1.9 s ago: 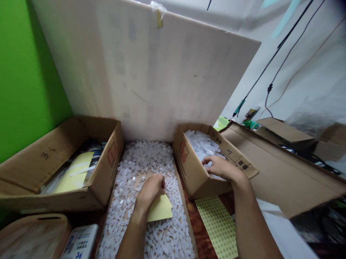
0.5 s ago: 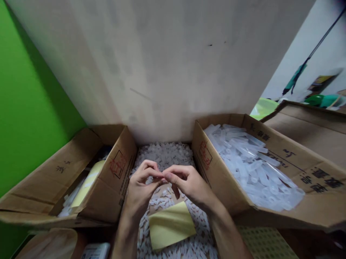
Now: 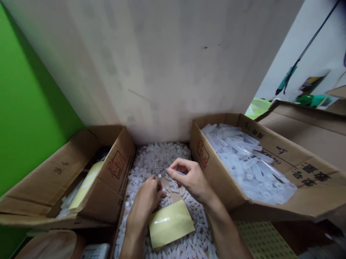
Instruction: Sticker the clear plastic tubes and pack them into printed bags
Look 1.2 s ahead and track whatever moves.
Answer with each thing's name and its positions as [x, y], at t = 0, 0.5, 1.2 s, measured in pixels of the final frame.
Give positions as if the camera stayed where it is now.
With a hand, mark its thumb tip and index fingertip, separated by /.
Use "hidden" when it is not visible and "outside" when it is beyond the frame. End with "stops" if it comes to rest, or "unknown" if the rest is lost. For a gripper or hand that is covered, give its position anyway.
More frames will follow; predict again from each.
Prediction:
left hand: [162, 194]/[162, 192] [161, 171]/[162, 168] [158, 166]/[159, 185]
right hand: [168, 170]/[170, 175] [169, 167]/[173, 174] [170, 170]/[167, 166]

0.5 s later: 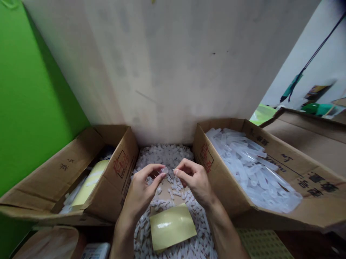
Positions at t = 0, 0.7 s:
left hand: [165, 173]/[166, 170] [163, 168]/[163, 187]
right hand: [173, 169]/[177, 177] [175, 172]/[172, 168]

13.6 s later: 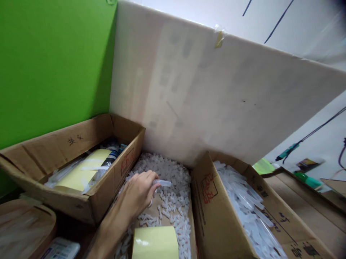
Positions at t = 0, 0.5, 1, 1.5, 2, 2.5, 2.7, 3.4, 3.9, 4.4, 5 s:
folded yellow sticker sheet: [155, 244] [155, 244] [155, 244] [155, 244] [161, 237] [174, 192] [177, 192] [179, 199] [179, 197] [171, 205] [170, 210]
clear plastic tube: [162, 183] [162, 184] [163, 183] [187, 183] [194, 189] [188, 197] [192, 194] [192, 196] [186, 194] stops
left hand: [157, 182]/[158, 183] [157, 183]/[158, 184] [158, 184]/[159, 184] [174, 199]/[172, 200] [157, 226]/[157, 220] [162, 191]/[165, 192] [168, 192]/[169, 194] [175, 189]/[178, 193] [175, 196]/[172, 198] [174, 196]/[170, 200] [172, 195]/[168, 200]

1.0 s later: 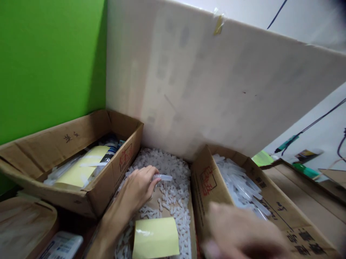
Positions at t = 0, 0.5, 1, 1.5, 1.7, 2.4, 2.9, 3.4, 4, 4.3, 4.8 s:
folded yellow sticker sheet: [156, 238] [156, 238] [161, 229] [172, 186] [175, 185] [176, 192] [176, 190] [168, 198] [165, 203] [166, 204] [167, 202]
clear plastic tube: [163, 178] [186, 177] [193, 182] [187, 190] [192, 187] [191, 189] [185, 188] stops
left hand: [158, 178]/[158, 179] [174, 192]/[172, 194] [158, 218]/[157, 213] [161, 185]/[165, 186] [167, 186]/[169, 188] [174, 183]/[177, 186] [174, 190]/[172, 192] [173, 189]/[170, 194] [171, 189]/[168, 194] [171, 188]/[167, 194] [171, 185]/[167, 192]
right hand: [199, 219]/[199, 237] [182, 174]/[179, 178] [186, 178]/[184, 185] [172, 190]/[170, 185] [177, 185]/[175, 183] [182, 187]/[175, 186] [180, 188]/[174, 187] [178, 190]/[174, 192] [179, 191]/[174, 193] [178, 191]/[174, 193] [176, 189]/[173, 192]

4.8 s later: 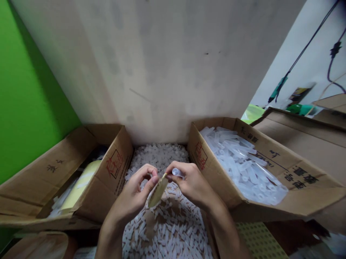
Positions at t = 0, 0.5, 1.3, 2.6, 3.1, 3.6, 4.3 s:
folded yellow sticker sheet: [158, 191] [158, 193] [160, 193] [155, 187] [158, 180] [168, 230] [168, 230]
clear plastic tube: [176, 172] [175, 173] [169, 177] hidden hidden hidden hidden
left hand: [158, 175]/[158, 182] [160, 178]/[160, 181] [162, 174]/[163, 179] [153, 181]/[151, 184] [154, 178]/[153, 180] [167, 201]/[172, 200] [167, 199]/[173, 199]
right hand: [168, 176]/[165, 179] [168, 177]/[163, 181] [167, 177]/[168, 185] [171, 168]/[165, 179] unknown

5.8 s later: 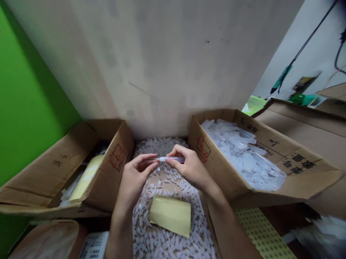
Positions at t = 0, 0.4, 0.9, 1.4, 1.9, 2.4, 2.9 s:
folded yellow sticker sheet: [170, 215] [170, 215] [170, 215] [170, 215] [170, 215] [174, 216] [159, 163]
clear plastic tube: [174, 160] [176, 159] [174, 160] [178, 160] [178, 160] [188, 146] [185, 156]
small white plastic nozzle: [162, 159] [167, 160] [164, 161] [168, 161] [169, 163] [177, 150] hidden
left hand: [160, 164]/[158, 159] [162, 175]/[164, 171] [163, 158]/[162, 161] [167, 164]/[165, 162] [165, 163]/[168, 167] [173, 209]/[169, 200] [155, 166]/[155, 166]
right hand: [166, 159]/[170, 162] [173, 162]/[172, 161] [168, 161]/[168, 161] [169, 157]/[172, 162] [169, 156]/[177, 163] [181, 141]/[183, 146] [169, 161]/[168, 153]

